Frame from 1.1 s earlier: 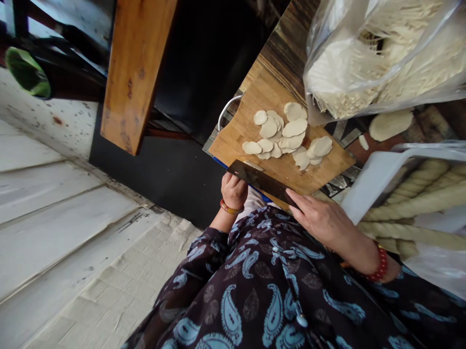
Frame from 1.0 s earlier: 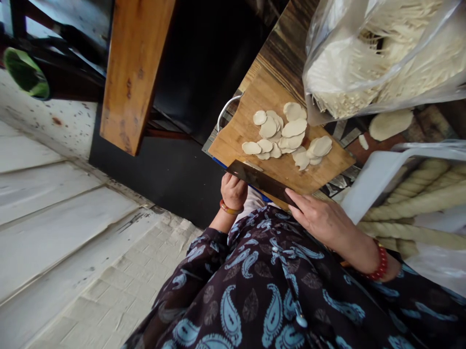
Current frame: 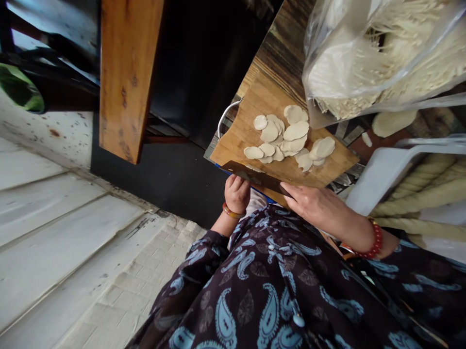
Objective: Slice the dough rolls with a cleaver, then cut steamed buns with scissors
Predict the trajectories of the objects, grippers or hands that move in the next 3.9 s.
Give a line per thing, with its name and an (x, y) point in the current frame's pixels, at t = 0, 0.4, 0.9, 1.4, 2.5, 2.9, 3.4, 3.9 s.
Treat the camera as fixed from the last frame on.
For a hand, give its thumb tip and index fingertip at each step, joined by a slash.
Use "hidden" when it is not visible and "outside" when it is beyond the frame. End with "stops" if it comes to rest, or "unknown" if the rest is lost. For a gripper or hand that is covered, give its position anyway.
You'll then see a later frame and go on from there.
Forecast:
dark metal cleaver: (254, 177) (253, 175) (257, 177) (260, 185) (254, 182) (252, 178) (244, 175) (261, 181)
right hand: (287, 199)/(281, 186) (283, 196)/(279, 183) (287, 196)/(282, 182) (299, 208)/(289, 192) (288, 202)/(281, 187) (283, 199)/(277, 185) (275, 194)/(271, 180) (297, 204)/(288, 188)

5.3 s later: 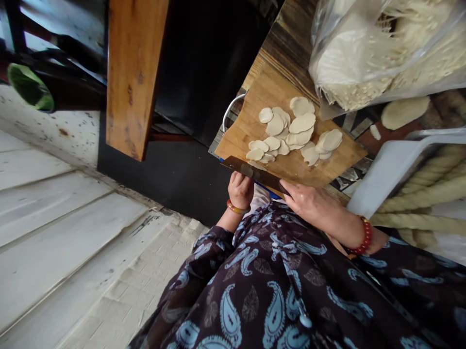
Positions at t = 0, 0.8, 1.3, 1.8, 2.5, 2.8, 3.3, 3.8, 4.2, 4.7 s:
dark metal cleaver: (254, 174) (241, 170) (259, 178) (257, 181) (256, 181) (254, 177) (251, 173) (244, 171) (255, 175) (263, 179)
right hand: (287, 195)/(281, 183) (274, 187)/(270, 176) (296, 199)/(287, 184) (292, 205)/(286, 188) (293, 205)/(285, 189) (288, 201)/(282, 186) (283, 195)/(278, 184) (276, 191)/(273, 181) (286, 192)/(280, 182) (302, 201)/(293, 186)

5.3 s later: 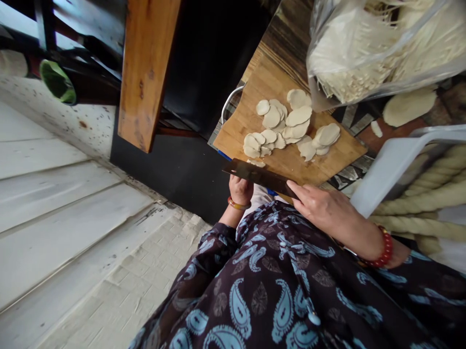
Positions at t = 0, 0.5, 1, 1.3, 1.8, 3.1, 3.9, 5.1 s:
dark metal cleaver: (258, 176) (256, 175) (253, 171) (252, 170) (250, 168) (256, 176) (252, 172) (256, 170)
right hand: (296, 199)/(288, 183) (293, 197)/(285, 183) (287, 192)/(283, 182) (286, 190)/(282, 180) (281, 186)/(279, 176) (293, 199)/(285, 182) (286, 192)/(282, 183) (288, 189)/(282, 178)

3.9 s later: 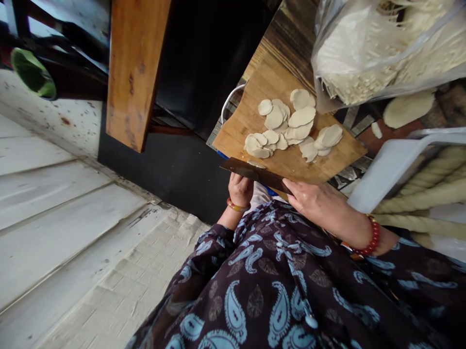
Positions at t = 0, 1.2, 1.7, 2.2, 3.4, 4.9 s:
right hand: (290, 194)/(284, 185) (291, 190)/(284, 179) (294, 198)/(284, 182) (296, 201)/(288, 186) (283, 192)/(279, 181) (293, 201)/(285, 185)

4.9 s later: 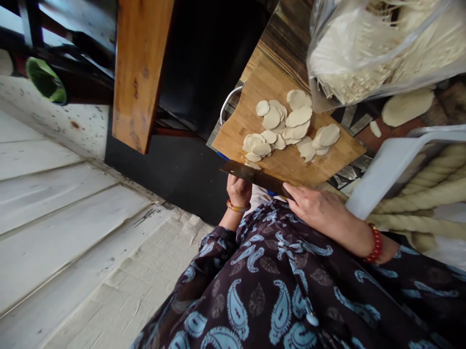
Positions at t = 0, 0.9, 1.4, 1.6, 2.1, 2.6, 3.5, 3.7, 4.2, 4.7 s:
dark metal cleaver: (254, 176) (249, 173) (242, 169) (247, 171) (253, 163) (252, 178) (253, 164) (252, 166) (261, 159) (273, 154)
left hand: (248, 178)/(251, 180) (247, 176)/(249, 182) (246, 175)/(250, 180) (250, 176)/(253, 178) (251, 178)/(255, 175) (248, 180)/(251, 184) (253, 179)/(249, 168) (238, 170)/(237, 164) (248, 170)/(249, 161) (251, 164)/(247, 170)
right hand: (290, 201)/(283, 185) (281, 192)/(277, 181) (273, 186)/(272, 178) (279, 187)/(275, 178) (290, 187)/(283, 174) (290, 199)/(283, 183) (292, 185)/(281, 174) (292, 187)/(281, 177) (290, 184)/(299, 204) (304, 184)/(313, 205)

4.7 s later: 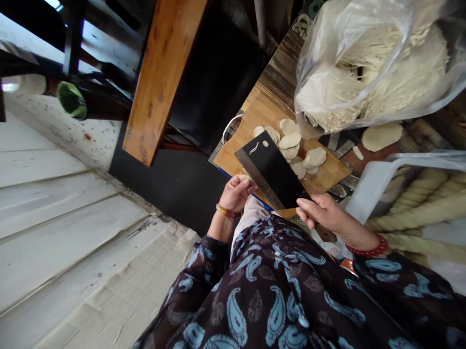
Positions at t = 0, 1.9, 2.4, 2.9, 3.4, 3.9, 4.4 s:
dark metal cleaver: (269, 172) (260, 196) (259, 194) (259, 194) (255, 191) (252, 189) (250, 187)
right hand: (296, 200)/(305, 220) (295, 217)/(287, 202) (294, 217)/(287, 201) (293, 217)/(286, 200) (289, 213)/(283, 198) (285, 209)/(280, 195) (281, 205)/(277, 192)

